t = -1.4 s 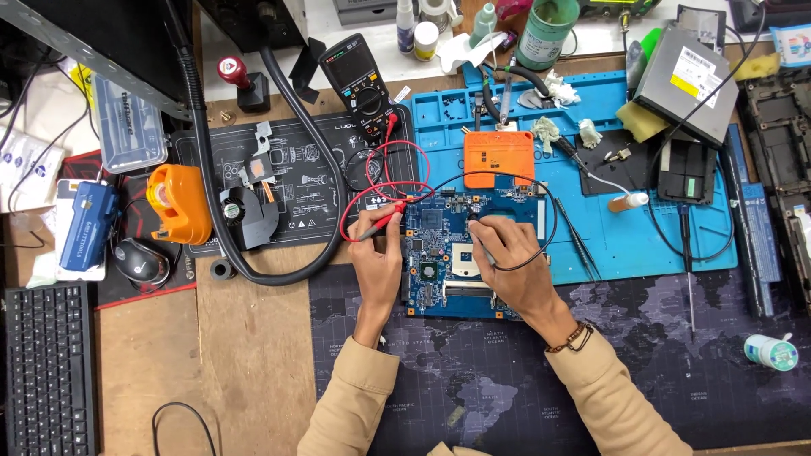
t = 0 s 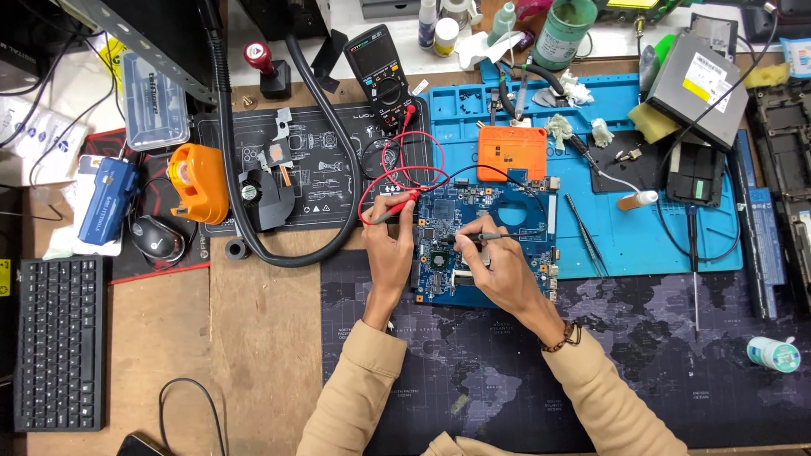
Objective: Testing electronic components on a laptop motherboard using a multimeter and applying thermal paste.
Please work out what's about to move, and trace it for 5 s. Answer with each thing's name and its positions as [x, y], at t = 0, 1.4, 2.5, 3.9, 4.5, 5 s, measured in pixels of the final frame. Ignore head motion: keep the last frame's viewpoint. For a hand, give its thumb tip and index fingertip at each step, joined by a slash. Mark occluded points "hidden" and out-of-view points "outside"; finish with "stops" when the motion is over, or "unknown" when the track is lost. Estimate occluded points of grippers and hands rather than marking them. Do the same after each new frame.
red multimeter probe: [393, 210] [394, 208] [429, 260] hidden [436, 101] [434, 105]
black multimeter probe: [478, 237] [476, 229] hidden hidden [442, 92] [444, 100]
left hand: [410, 203]/[411, 199] [411, 203]/[411, 200] [421, 239]/[349, 186] [335, 87]/[332, 59] [387, 155]/[371, 123] [395, 175]/[393, 137]
right hand: [460, 239]/[458, 239] [456, 234]/[455, 241] [443, 286]/[426, 283] [438, 91]/[437, 42] [448, 136]/[429, 99] [494, 248]/[481, 229]

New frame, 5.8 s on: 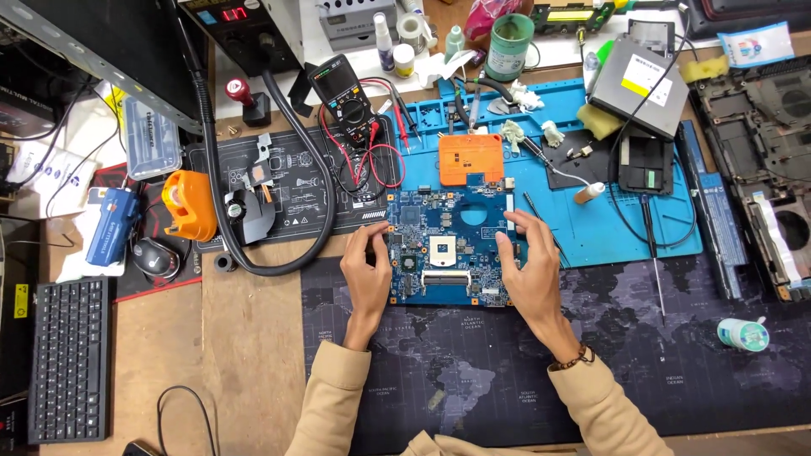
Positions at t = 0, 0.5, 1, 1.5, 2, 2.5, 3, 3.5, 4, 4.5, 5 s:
slim dark screwdriver: [459, 101] [459, 101] [459, 101] [459, 101] [442, 102] [430, 99] [425, 112] [426, 123] stops
left hand: [376, 234]/[389, 226] [372, 242]/[386, 233] [384, 220]/[396, 213] [449, 127]/[445, 139] [443, 114]/[441, 132] [428, 113]/[427, 105] [427, 134]/[429, 117] [375, 217]/[381, 204] [374, 234]/[382, 219] stops
right hand: [502, 235]/[505, 215] [501, 235]/[501, 219] [511, 203]/[508, 187] [494, 148]/[483, 133] [497, 139]/[483, 128] [495, 141]/[478, 132] [507, 155]/[491, 136] [511, 229]/[506, 206] [511, 233]/[508, 214] [509, 234]/[504, 219] [508, 240]/[500, 226]

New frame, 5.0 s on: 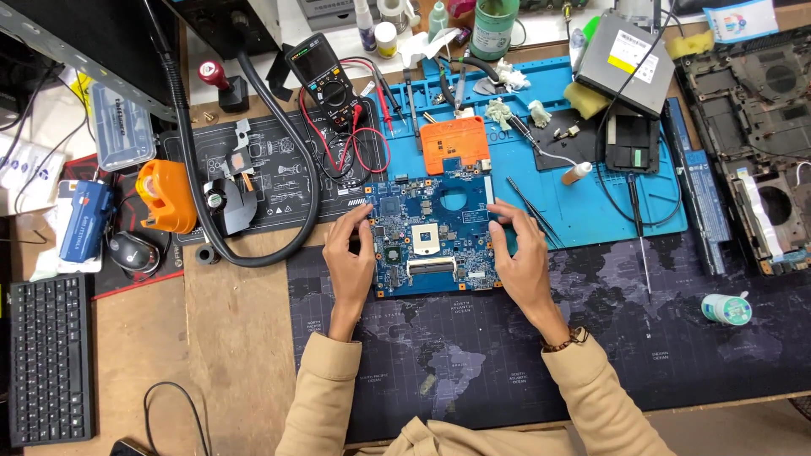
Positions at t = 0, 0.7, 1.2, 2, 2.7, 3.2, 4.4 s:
blue laptop motherboard: [433, 234] [433, 234] [430, 231] [307, 234] [307, 236] [308, 230] [181, 329]
left hand: [363, 222]/[373, 206] [362, 223]/[375, 208] [395, 234]/[401, 216] [261, 259]/[254, 234] [252, 263]/[246, 240] [238, 272]/[239, 247] [112, 359]/[115, 348]
right hand: [496, 223]/[488, 209] [497, 223]/[487, 209] [513, 212]/[502, 192] [353, 218]/[341, 203] [371, 226]/[360, 208] [373, 226]/[370, 199] [221, 319]/[218, 297]

